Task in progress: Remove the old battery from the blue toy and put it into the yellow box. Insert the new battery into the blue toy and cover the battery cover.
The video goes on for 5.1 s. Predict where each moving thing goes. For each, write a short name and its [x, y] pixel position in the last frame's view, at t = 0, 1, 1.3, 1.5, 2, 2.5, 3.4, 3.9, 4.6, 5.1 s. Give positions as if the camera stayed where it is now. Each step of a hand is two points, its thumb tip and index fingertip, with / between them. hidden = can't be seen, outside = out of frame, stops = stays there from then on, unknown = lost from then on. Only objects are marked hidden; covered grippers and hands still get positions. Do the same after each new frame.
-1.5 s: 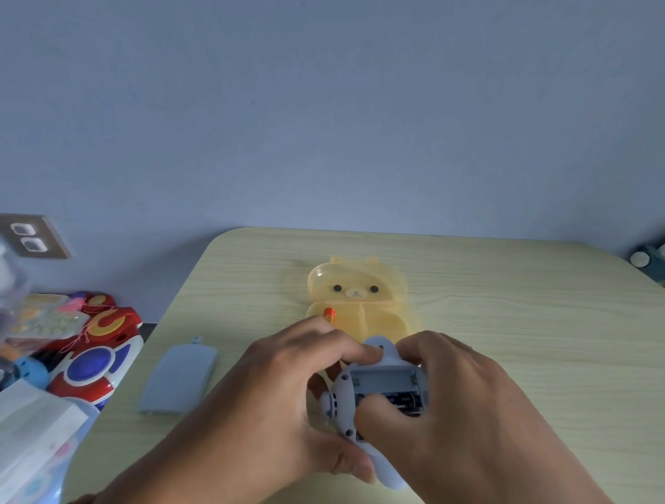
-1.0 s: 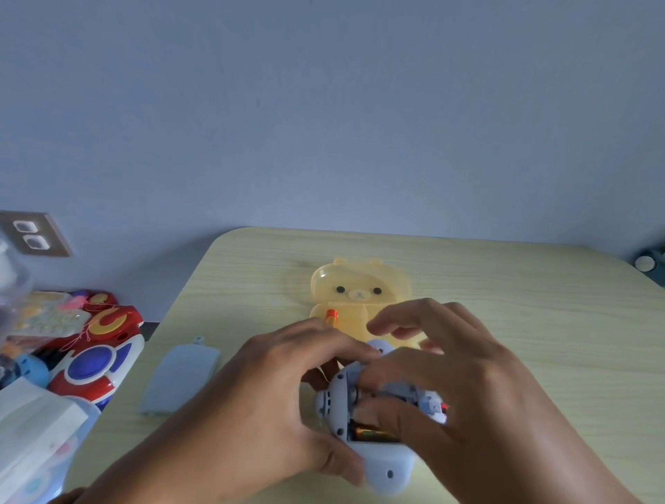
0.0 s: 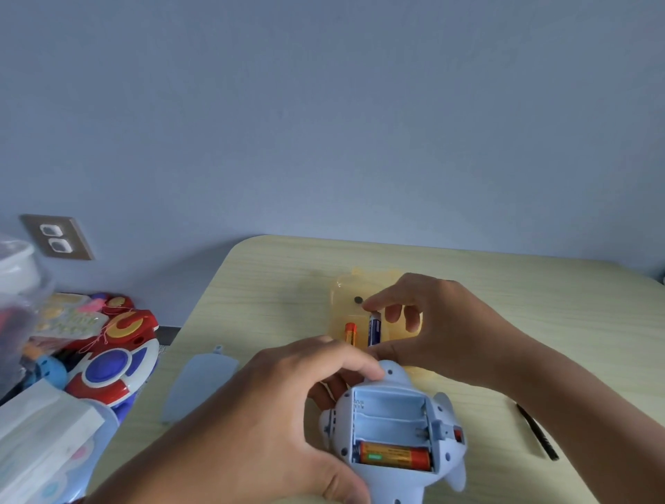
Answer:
blue plastic toy airplane: [392, 431] [412, 430] [428, 431] [437, 431] [435, 424] [435, 437] [399, 435] [398, 431] [399, 432] [396, 439]
dark blue battery: [374, 329] hidden hidden hidden hidden [377, 344] stops
orange battery: [395, 455] [386, 446] [391, 448] [394, 450] [403, 455] [412, 460] [337, 315] [348, 328] [357, 353] [357, 353]
red battery: hidden [251, 455] [251, 455] [251, 455] [251, 455] [251, 455] [251, 455] [251, 455] [251, 455] [268, 375]
left hand: outside/[397, 376] [450, 446]/[420, 373] [465, 448]/[424, 374] [471, 434]/[420, 360] [459, 424]/[417, 383] [471, 476]/[426, 422] [353, 295]/[351, 288] [366, 318]/[353, 310] outside/[283, 391] [280, 415]/[304, 361]
right hand: [363, 361]/[360, 307] outside/[402, 410] outside/[408, 408] outside/[412, 409] outside/[402, 400] outside/[408, 402] outside/[404, 405] outside/[403, 399] outside/[404, 417] outside/[398, 422]

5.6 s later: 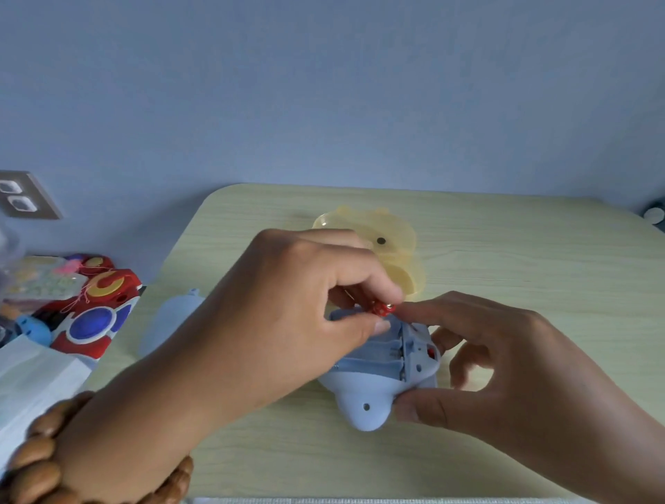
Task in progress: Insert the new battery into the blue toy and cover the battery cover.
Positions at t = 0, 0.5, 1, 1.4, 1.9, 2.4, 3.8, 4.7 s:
blue plastic toy airplane: [379, 362] [383, 363] [387, 363] [370, 357] [368, 358] [365, 352] [375, 362] [356, 356]
red battery: [379, 308] [395, 328] [393, 328] [366, 331] stops
dark blue battery: [236, 365] [236, 365] [236, 365] [236, 365] [236, 365] [236, 365] [375, 344] [355, 349]
left hand: [384, 326]/[398, 305] [395, 332]/[415, 314] [399, 334]/[393, 333] [406, 437]/[396, 297] [332, 464]/[349, 277] [237, 424]/[282, 313] [390, 364]/[369, 343] [359, 344]/[347, 306]
right hand: [394, 442]/[373, 333] [400, 436]/[374, 335] [400, 449]/[379, 321] [404, 432]/[390, 336] [393, 445]/[391, 321] [389, 443]/[383, 327] [381, 433]/[385, 332] [377, 436]/[372, 330]

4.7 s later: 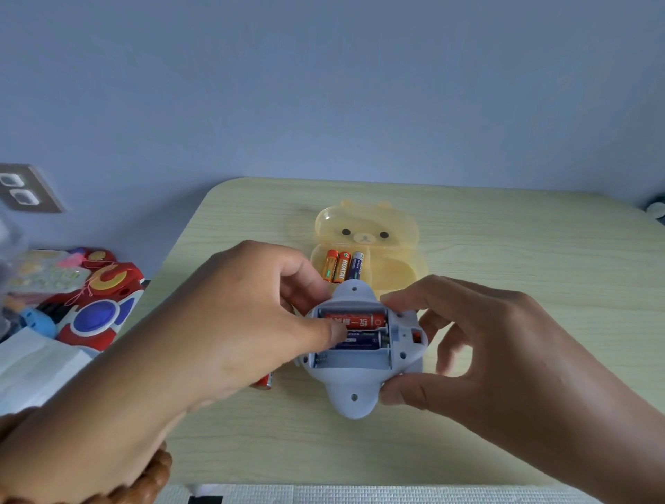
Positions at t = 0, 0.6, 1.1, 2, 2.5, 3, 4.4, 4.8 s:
blue plastic toy airplane: [359, 346] [360, 346] [373, 351] [397, 359] [397, 364] [401, 366] [375, 355] [374, 357]
red battery: [264, 381] [265, 346] [353, 289] hidden hidden hidden [369, 371] [373, 368]
left hand: [362, 335]/[350, 297] [283, 381]/[298, 325] [360, 308]/[385, 279] [387, 367]/[404, 362] [413, 368]/[416, 351] [414, 356]/[420, 350] [376, 437]/[374, 281] [229, 314]/[201, 246]
right hand: [380, 424]/[375, 320] [389, 432]/[376, 332] [393, 431]/[383, 326] [398, 425]/[383, 331] [398, 424]/[383, 332] [399, 422]/[382, 327] [387, 384]/[385, 299] [390, 429]/[371, 301]

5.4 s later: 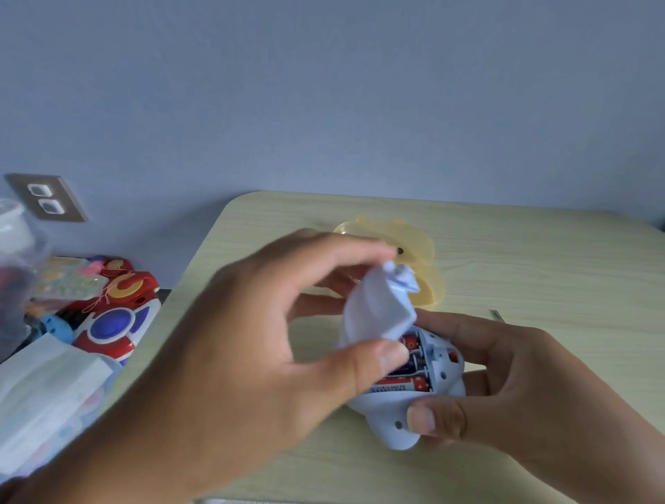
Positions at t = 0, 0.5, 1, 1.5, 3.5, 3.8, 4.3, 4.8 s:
blue plastic toy airplane: [405, 385] [407, 386] [406, 386] [406, 388] [414, 382] [415, 383] stops
blue battery cover: [378, 312] [387, 351] [390, 359] [391, 363] [413, 377] stops
black-handled screwdriver: [497, 316] [497, 316] [497, 316] [497, 316] [529, 345] [517, 344] [514, 333] [520, 340]
left hand: [399, 358]/[402, 258] [402, 411]/[416, 309] [413, 430]/[425, 322] [415, 430]/[428, 310] [436, 425]/[428, 338] [437, 423]/[430, 342] [445, 425]/[433, 343] [443, 424]/[430, 344]
right hand: [400, 450]/[382, 318] [406, 441]/[383, 318] [428, 357]/[384, 326] [446, 338]/[392, 325] [545, 356]/[529, 354] [524, 312]/[521, 344] [508, 339]/[440, 283] [510, 353]/[434, 285]

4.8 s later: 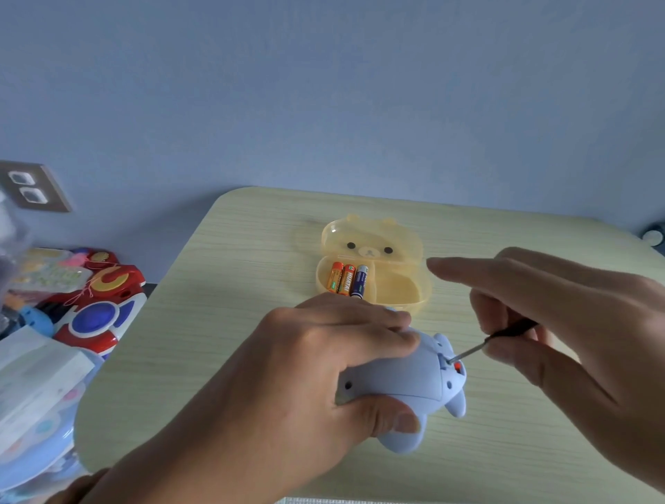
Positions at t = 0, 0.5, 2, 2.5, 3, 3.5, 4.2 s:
black-handled screwdriver: [499, 336] [492, 327] [487, 330] [480, 345] [516, 312] [504, 320] [504, 314]
left hand: [424, 417]/[414, 340] [420, 416]/[415, 338] [420, 418]/[416, 337] [421, 418]/[416, 339] [420, 423]/[417, 343] [419, 431]/[417, 347] [436, 420]/[423, 337]
right hand: [489, 348]/[418, 281] [488, 348]/[420, 278] [479, 342]/[423, 296] [491, 330]/[471, 350] [527, 319]/[513, 291] [508, 326]/[507, 324] [444, 411]/[425, 348]

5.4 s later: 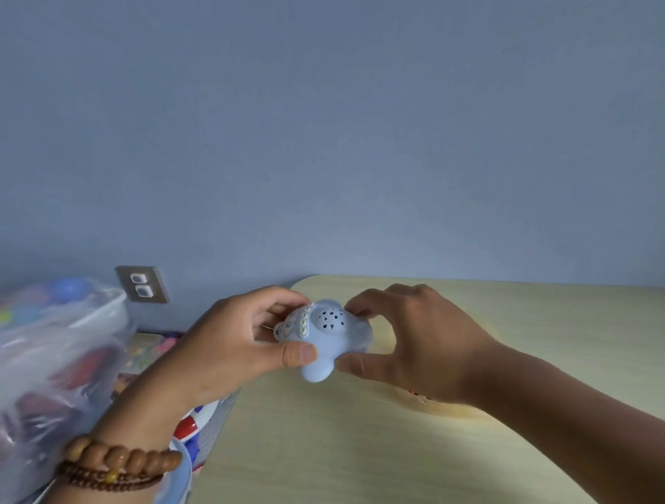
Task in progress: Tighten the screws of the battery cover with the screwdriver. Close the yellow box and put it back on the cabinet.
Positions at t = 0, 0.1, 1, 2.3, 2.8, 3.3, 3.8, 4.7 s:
blue plastic toy airplane: [323, 335] [317, 342] [309, 358] [325, 367] stops
yellow bear-shaped box: [442, 400] [442, 400] [443, 365] [513, 487] outside outside outside [512, 481]
left hand: [320, 361]/[313, 307] [310, 365]/[307, 317] [295, 380]/[294, 322] outside outside/[428, 493] outside/[481, 464] outside/[479, 470] outside/[510, 429]
right hand: [337, 363]/[342, 313] [330, 370]/[336, 319] [481, 435]/[468, 398] [540, 407]/[518, 359] [596, 448]/[570, 424] outside outside outside/[499, 452]

